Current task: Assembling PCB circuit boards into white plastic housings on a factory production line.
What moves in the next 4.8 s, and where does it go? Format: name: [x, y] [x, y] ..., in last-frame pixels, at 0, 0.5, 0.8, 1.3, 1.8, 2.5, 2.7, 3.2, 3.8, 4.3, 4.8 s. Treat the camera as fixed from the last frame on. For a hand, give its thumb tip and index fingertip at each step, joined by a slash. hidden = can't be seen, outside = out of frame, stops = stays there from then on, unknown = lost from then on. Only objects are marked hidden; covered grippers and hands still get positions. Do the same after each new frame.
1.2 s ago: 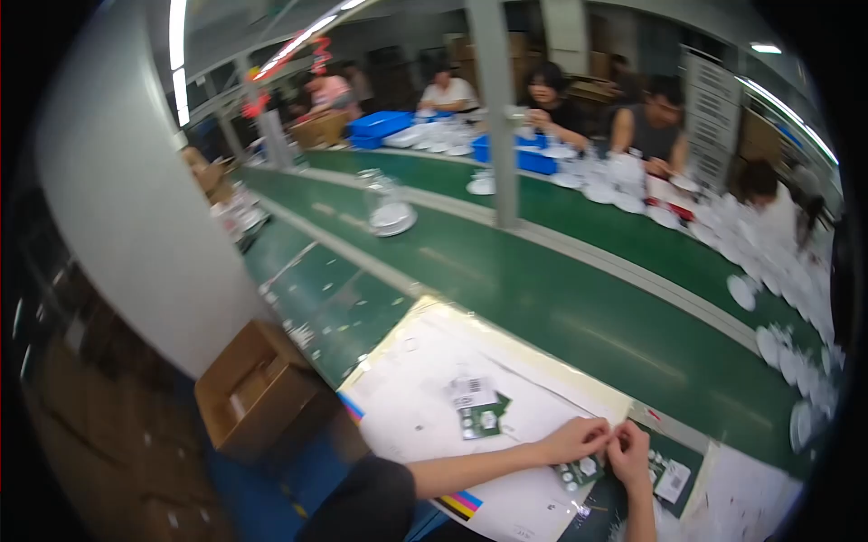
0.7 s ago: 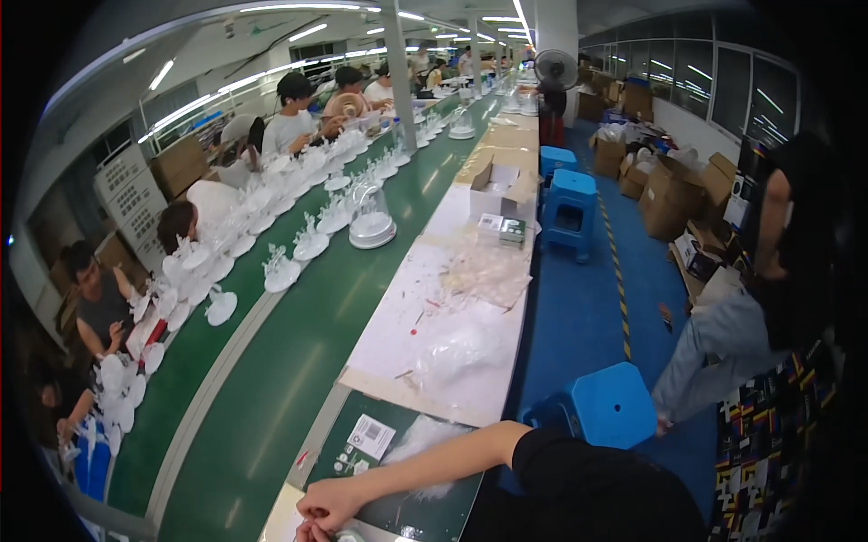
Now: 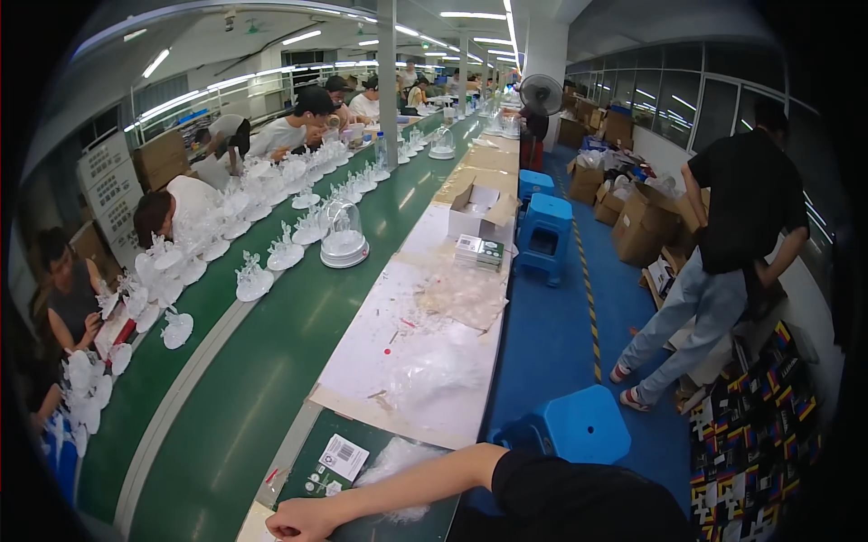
green hang tag with thin string: hidden hidden hidden outside outside [340, 538] [340, 537] [336, 527] [334, 523] [338, 531] [339, 541]
left hand: outside outside outside [304, 539]/[302, 535] [304, 529]/[304, 528] [302, 525]/[302, 524] [301, 527]/[300, 526] [301, 522]/[300, 521] [298, 515]/[299, 518] [301, 525]/[301, 527] [301, 526]/[301, 524]
right hand: outside/[291, 540] outside outside/[296, 538] [303, 537]/[298, 526] [307, 523]/[307, 518] [303, 513]/[304, 509] [302, 509]/[302, 506] [296, 500]/[297, 498] [296, 500]/[297, 499] [301, 500]/[299, 499] [300, 513]/[303, 510]

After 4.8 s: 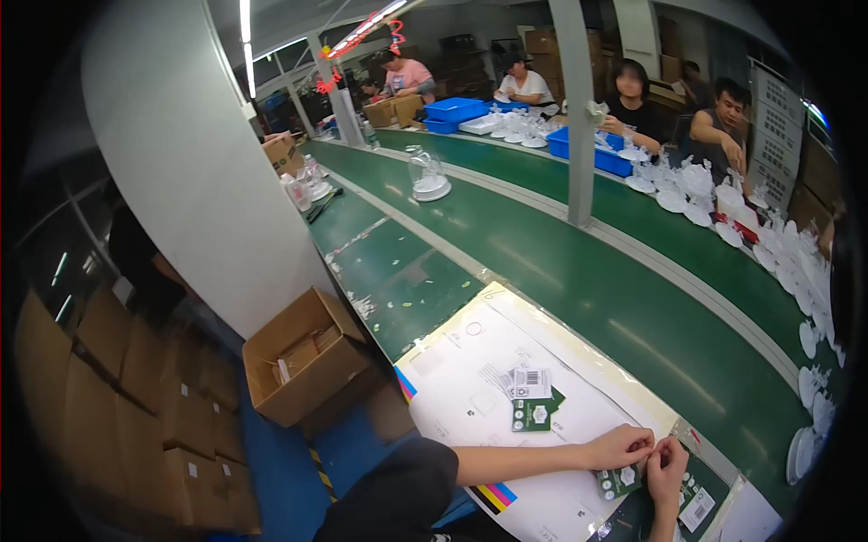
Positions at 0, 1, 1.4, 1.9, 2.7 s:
green hang tag with thin string: [620, 480] [601, 472] [606, 471] [603, 473] hidden
left hand: [649, 452]/[647, 451] [624, 440]/[625, 440] stops
right hand: [656, 451]/[658, 455] [635, 448]/[640, 447] [632, 449]/[639, 448] [634, 448]/[640, 447] [631, 440]/[636, 443]

